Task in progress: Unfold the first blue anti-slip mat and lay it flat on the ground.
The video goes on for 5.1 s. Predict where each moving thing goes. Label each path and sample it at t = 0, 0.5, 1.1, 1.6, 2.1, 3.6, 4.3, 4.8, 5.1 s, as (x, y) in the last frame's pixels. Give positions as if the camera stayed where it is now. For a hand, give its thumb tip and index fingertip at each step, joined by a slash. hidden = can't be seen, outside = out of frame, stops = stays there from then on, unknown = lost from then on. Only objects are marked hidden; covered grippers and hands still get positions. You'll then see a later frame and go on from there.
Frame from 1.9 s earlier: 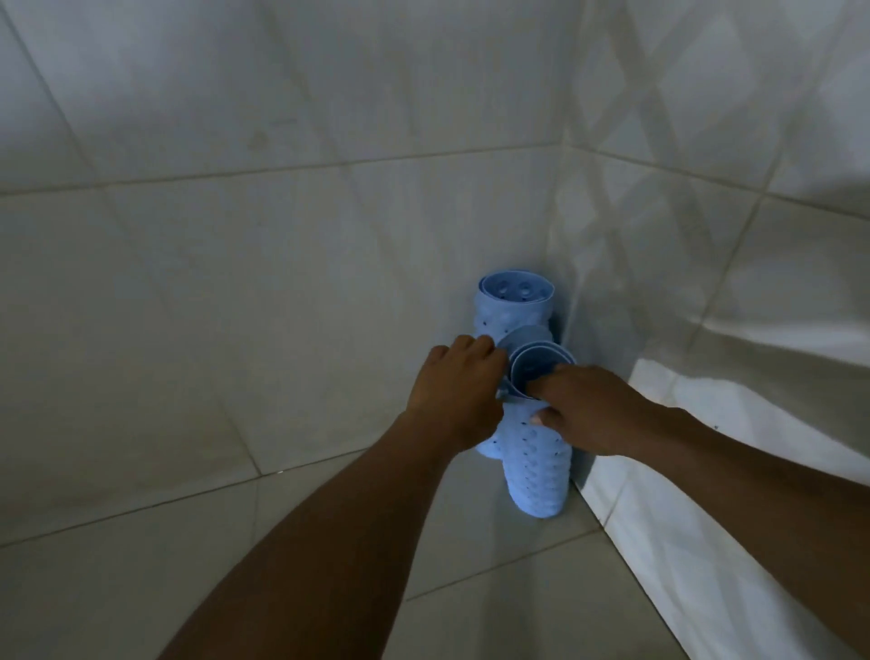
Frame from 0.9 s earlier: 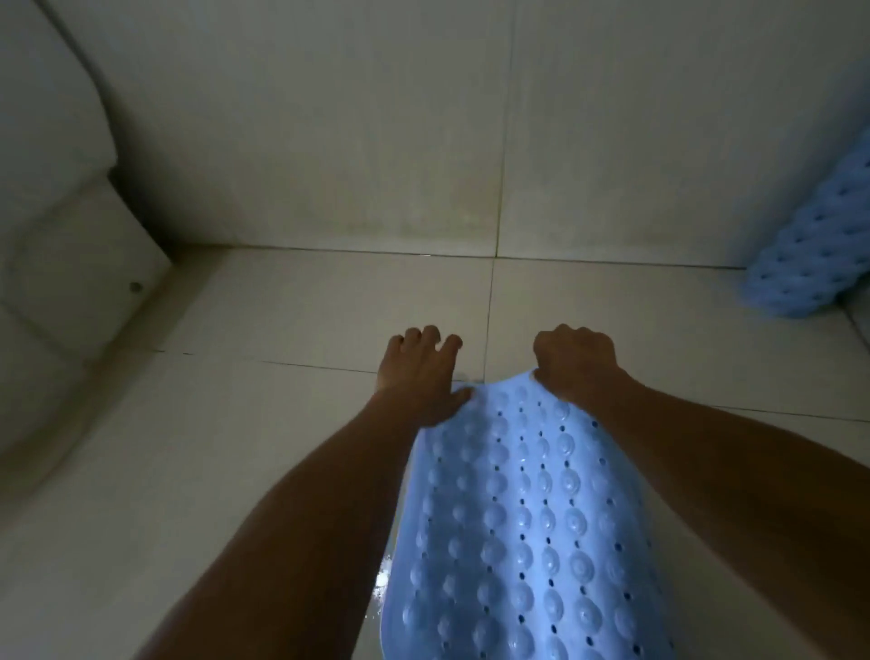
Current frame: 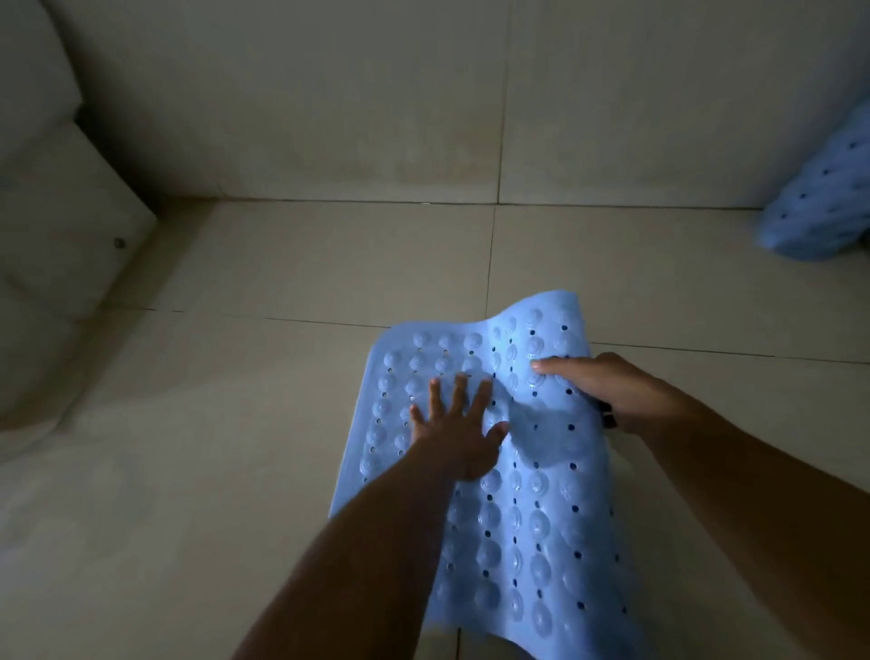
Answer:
blue anti-slip mat: (523, 469) (545, 468) (557, 473) (578, 481) (578, 476) (555, 465) stops
left hand: (505, 421)/(487, 376) (499, 425)/(476, 379) (554, 423)/(524, 371) (578, 437)/(548, 378) (576, 441)/(543, 377) (533, 425)/(494, 370) (578, 397)/(546, 357) (584, 392)/(559, 343) (585, 389)/(559, 343)
right hand: (529, 374)/(542, 380) (565, 357)/(573, 381) (619, 370)/(620, 373) (705, 383)/(699, 382) (748, 371)/(796, 396) (648, 411)/(671, 369) (660, 389)/(678, 366) (657, 393)/(672, 373) (658, 387)/(671, 360)

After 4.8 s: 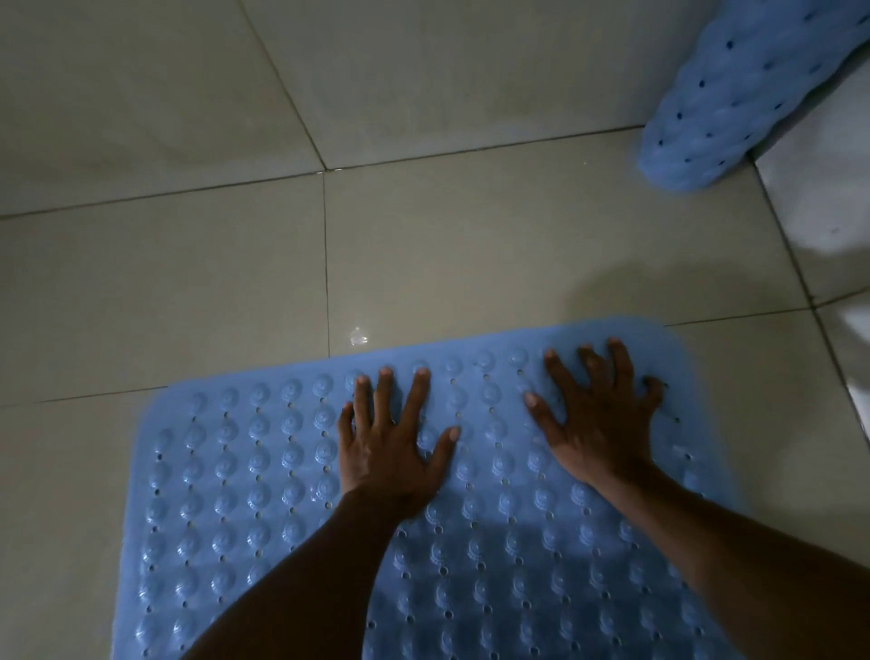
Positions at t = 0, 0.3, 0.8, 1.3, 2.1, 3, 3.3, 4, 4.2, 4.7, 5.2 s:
left hand: (451, 426)/(419, 366) (453, 421)/(420, 364) (290, 481)/(250, 429) (282, 445)/(253, 393) (280, 443)/(252, 393) (563, 585)/(542, 513) (561, 587)/(546, 516) (587, 576)/(543, 494) (596, 566)/(550, 488) (312, 612)/(273, 547) (229, 590)/(198, 536)
right hand: (537, 399)/(555, 363) (537, 393)/(552, 350) (377, 457)/(390, 395) (332, 422)/(331, 381) (329, 423)/(332, 379) (612, 562)/(624, 497) (610, 558)/(624, 493) (610, 552)/(623, 483) (612, 556)/(619, 481) (400, 623)/(404, 548) (300, 560)/(298, 512)

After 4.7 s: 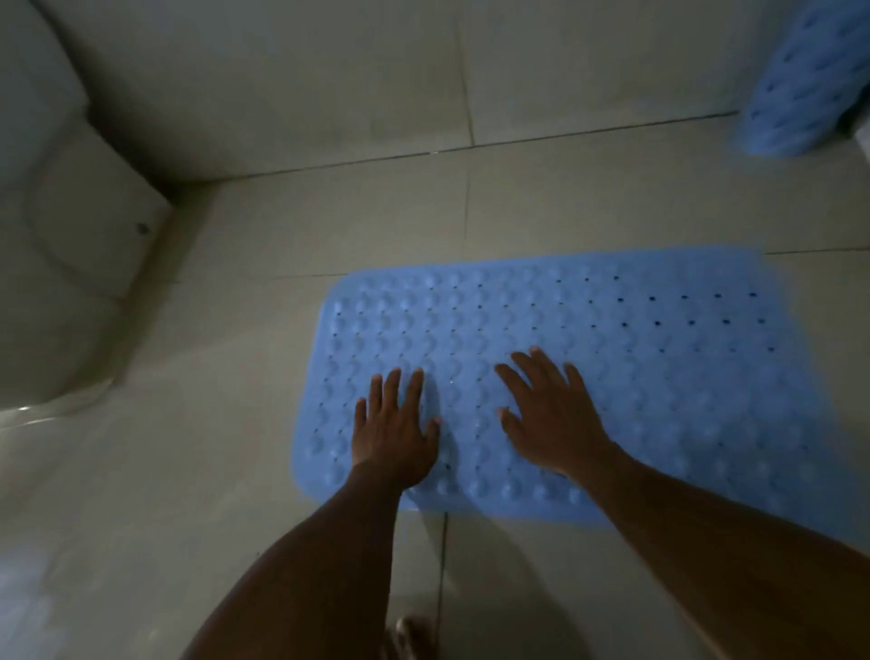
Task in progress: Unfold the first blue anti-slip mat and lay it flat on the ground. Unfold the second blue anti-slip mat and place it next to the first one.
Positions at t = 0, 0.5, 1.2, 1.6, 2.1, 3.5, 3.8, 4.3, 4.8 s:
blue anti-slip mat: (809, 79) (809, 79) (809, 79) (809, 79) (809, 79) (505, 222) (418, 330) (475, 342) (536, 357)
left hand: (436, 412)/(414, 364) (375, 399)/(358, 363) (376, 399)/(351, 374) (419, 412)/(390, 383) (684, 183)/(664, 105) (619, 84)/(579, 105) (452, 216)/(429, 246) (454, 243)/(457, 245) (489, 299)/(497, 281)
right hand: (504, 419)/(507, 387) (427, 388)/(427, 359) (428, 391)/(432, 368) (482, 426)/(478, 402) (806, 147)/(815, 93) outside (453, 135)/(472, 140) (481, 229)/(472, 224) (519, 313)/(524, 277)

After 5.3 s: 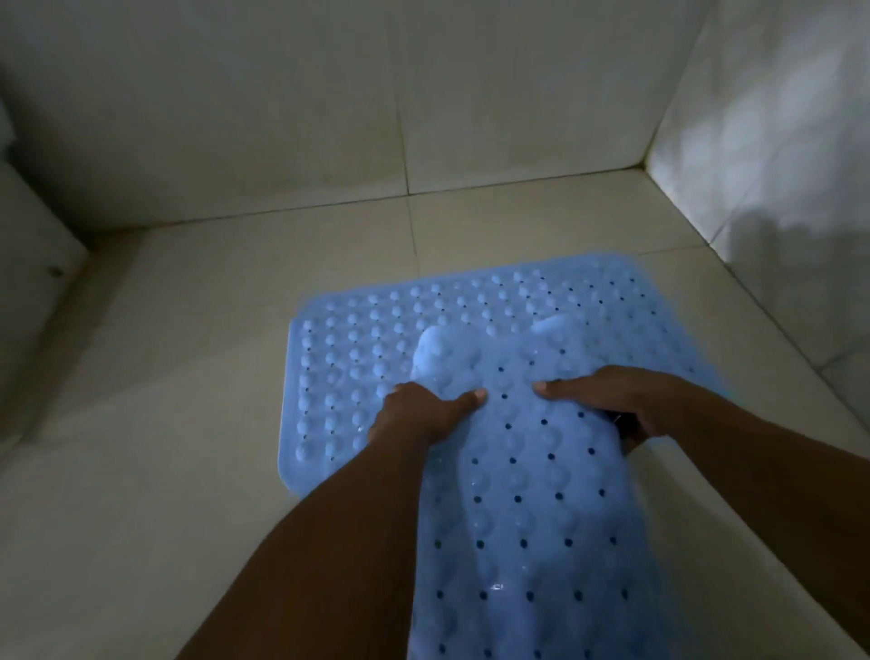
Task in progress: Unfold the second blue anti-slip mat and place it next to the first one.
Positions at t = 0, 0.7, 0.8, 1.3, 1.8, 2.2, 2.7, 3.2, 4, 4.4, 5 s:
blue anti-slip mat: (527, 497) (490, 591) (497, 592) (486, 610) (489, 593) (534, 601) (536, 613) (574, 599) (571, 626) (571, 628) (575, 652)
left hand: (496, 388)/(426, 399) (480, 606)/(418, 506) (485, 621)/(427, 509) (471, 627)/(411, 518) (443, 627)/(379, 524) (496, 615)/(408, 503) (530, 620)/(472, 513) (529, 595)/(482, 500) (539, 592)/(484, 501) (536, 638)/(500, 513) (553, 604)/(491, 512)
right hand: (526, 389)/(561, 411) (544, 515)/(544, 498) (560, 530)/(552, 513) (560, 502)/(550, 506) (558, 480)/(570, 482) (605, 493)/(598, 527) (580, 530)/(566, 532) (664, 472)/(716, 490) (657, 519)/(712, 500) (723, 521)/(834, 478) (653, 537)/(679, 491)

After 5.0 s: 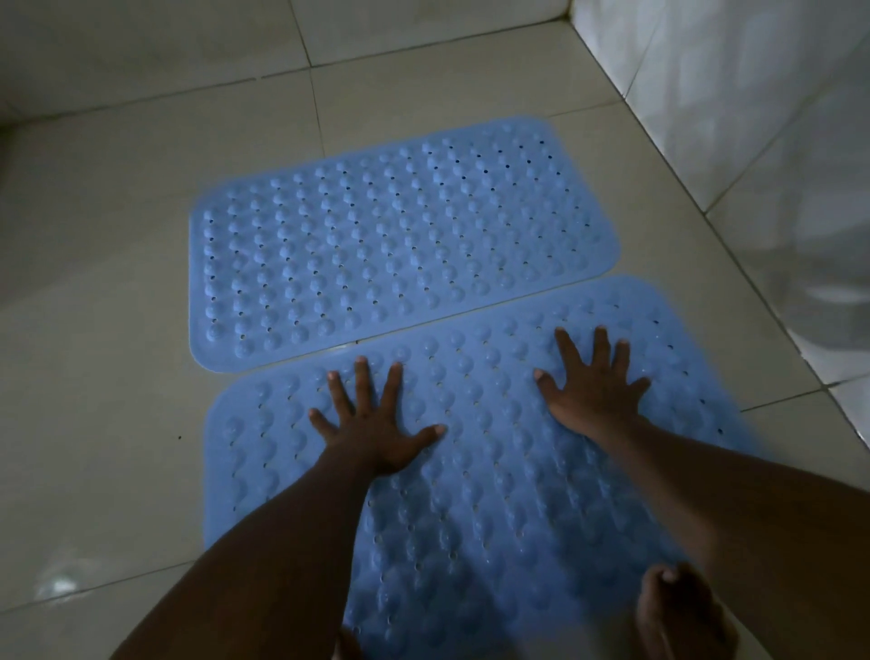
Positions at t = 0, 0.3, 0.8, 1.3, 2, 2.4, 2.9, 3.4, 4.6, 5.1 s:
left hand: (443, 427)/(395, 364) (436, 430)/(391, 364) (420, 444)/(381, 373) (421, 437)/(381, 367) (430, 435)/(388, 364) (461, 403)/(427, 351) (518, 373)/(475, 339) (504, 377)/(467, 339) (357, 400)/(327, 363) (305, 432)/(267, 393)
right hand: (537, 369)/(565, 330) (533, 366)/(557, 330) (527, 376)/(554, 340) (525, 370)/(552, 333) (528, 368)/(557, 330) (532, 355)/(552, 319) (556, 348)/(564, 314) (556, 346)/(567, 310) (422, 371)/(423, 339) (335, 408)/(338, 368)

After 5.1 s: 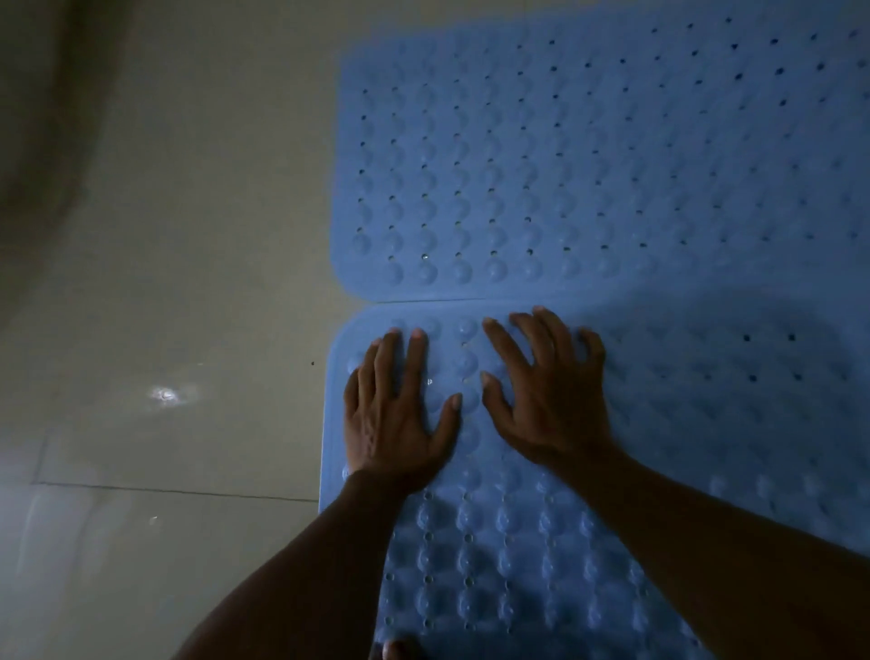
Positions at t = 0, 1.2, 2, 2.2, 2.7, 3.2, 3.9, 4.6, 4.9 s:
left hand: (455, 394)/(414, 334) (459, 387)/(423, 330) (489, 534)/(467, 469) (478, 534)/(463, 463) (472, 537)/(469, 462) (597, 551)/(584, 473) (742, 539)/(766, 472) (712, 577)/(724, 500) (578, 566)/(533, 461)
right hand: (494, 374)/(502, 324) (496, 367)/(509, 324) (528, 556)/(515, 508) (530, 551)/(515, 501) (540, 575)/(518, 511) (685, 532)/(721, 475) (826, 504)/outside (800, 575)/(850, 533) (629, 557)/(672, 488)

